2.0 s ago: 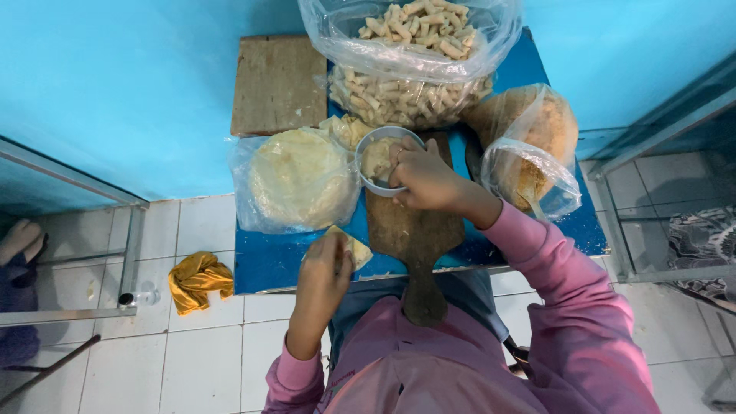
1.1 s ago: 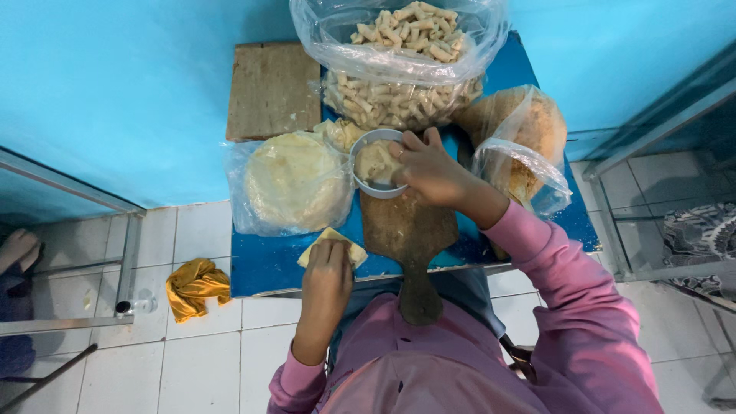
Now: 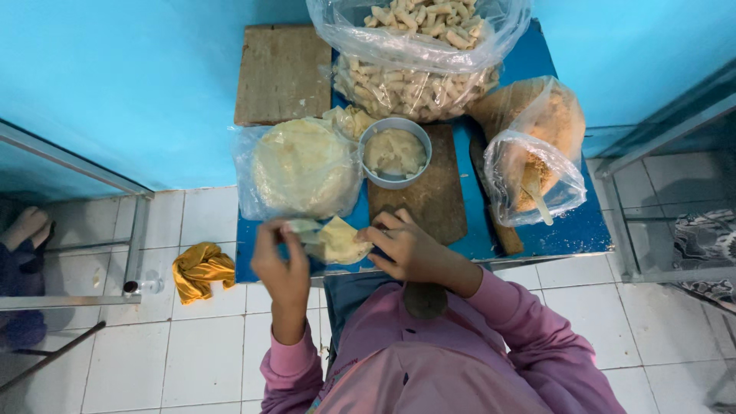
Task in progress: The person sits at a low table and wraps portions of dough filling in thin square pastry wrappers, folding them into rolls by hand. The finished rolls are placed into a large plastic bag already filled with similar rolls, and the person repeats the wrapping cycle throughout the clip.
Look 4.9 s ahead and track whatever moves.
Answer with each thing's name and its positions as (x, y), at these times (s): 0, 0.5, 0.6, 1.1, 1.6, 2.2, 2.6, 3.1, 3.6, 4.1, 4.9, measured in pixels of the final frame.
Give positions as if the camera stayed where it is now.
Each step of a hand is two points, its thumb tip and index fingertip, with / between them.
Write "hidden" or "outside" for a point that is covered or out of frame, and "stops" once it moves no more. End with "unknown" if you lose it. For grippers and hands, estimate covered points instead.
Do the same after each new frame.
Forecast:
thin pastry wrapper (filled and rolled): (305, 231) (405, 233) (416, 217) (418, 225) (416, 224) (420, 231) stops
small plastic spoon: (537, 197) (537, 197) (537, 197) (537, 197) (537, 197) (536, 200) (538, 182) (553, 188) (549, 196) (507, 216) (476, 222)
left hand: (286, 225)/(287, 225) (404, 237)/(396, 211) (407, 227)/(404, 206) (405, 246)/(411, 233) (406, 247)/(412, 237) (394, 239)/(396, 229) (395, 240)/(398, 231) (388, 238)/(394, 227) (397, 233)/(389, 223) (399, 230)/(391, 230) (405, 231)/(400, 230)
right hand: (373, 261)/(360, 240) (417, 235)/(419, 193) (432, 221)/(441, 182) (427, 237)/(423, 210) (420, 242)/(420, 217) (533, 217)/(554, 201) (541, 194)/(554, 183) (562, 203)/(578, 194) (577, 204)/(598, 201) (548, 221)/(569, 217) (533, 257)/(518, 260)

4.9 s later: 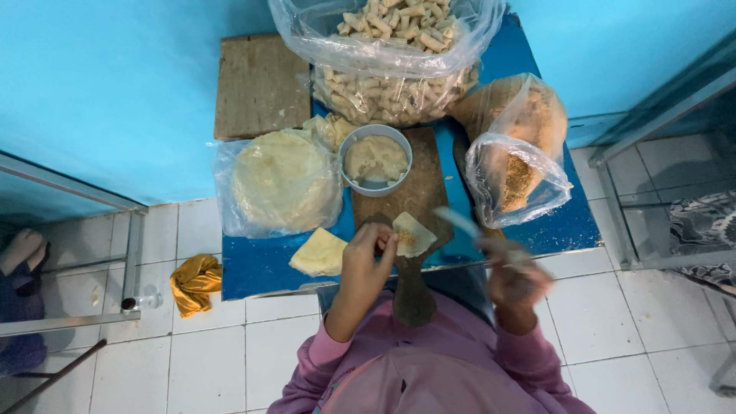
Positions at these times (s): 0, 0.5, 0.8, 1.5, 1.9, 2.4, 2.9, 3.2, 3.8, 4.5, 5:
thin pastry wrapper (filled and rolled): (411, 236) (414, 235) (412, 235) (407, 227) (407, 227) (407, 228) (407, 226) (406, 225) (406, 217) (399, 213) (425, 209)
small plastic spoon: (463, 224) (515, 203) stops
left hand: (394, 236)/(388, 236) (395, 246)/(403, 236) (400, 248)/(406, 236) (404, 249)/(406, 236) (405, 251)/(406, 240) (402, 253)/(404, 242) (399, 247)/(403, 237) (402, 248)/(405, 237) (398, 234)/(403, 226) (383, 233)/(385, 217) (345, 265)/(339, 248)
right hand: (524, 255)/(509, 259) (476, 227)/(501, 213) (434, 239)/(444, 206) (416, 242)/(427, 213) (411, 256)/(421, 222) (420, 247)/(422, 234) (420, 242)/(418, 224) (417, 245)/(415, 227) (415, 235)/(411, 209) (416, 227)/(401, 201) (435, 209)/(408, 173)

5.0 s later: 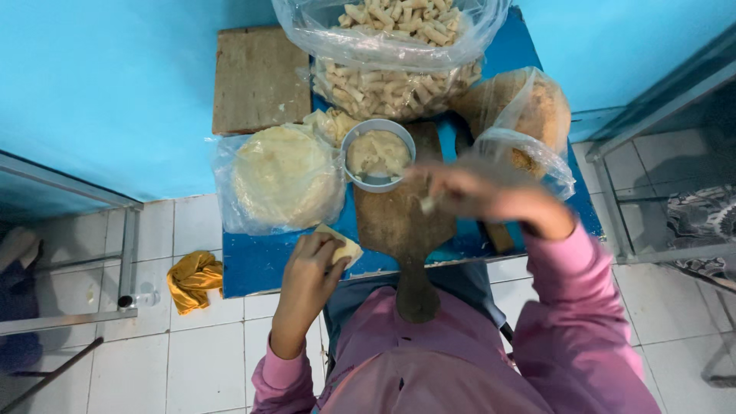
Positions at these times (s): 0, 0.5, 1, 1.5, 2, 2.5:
thin pastry wrapper (filled and rolled): (428, 205) hidden hidden hidden (387, 154) hidden
thin pastry wrapper: (340, 247) (339, 250) (308, 249) (314, 259) (333, 250) (423, 216)
left hand: (347, 261)/(340, 245) (335, 244)/(332, 240) (295, 233)/(294, 233) (305, 240)/(303, 239) (332, 236)/(329, 234) (425, 252)/(423, 227)
right hand: (437, 205)/(411, 169) (394, 202)/(393, 184) (385, 173)/(369, 161) (378, 179)/(355, 164) (378, 174)/(358, 151) (429, 37)/outside

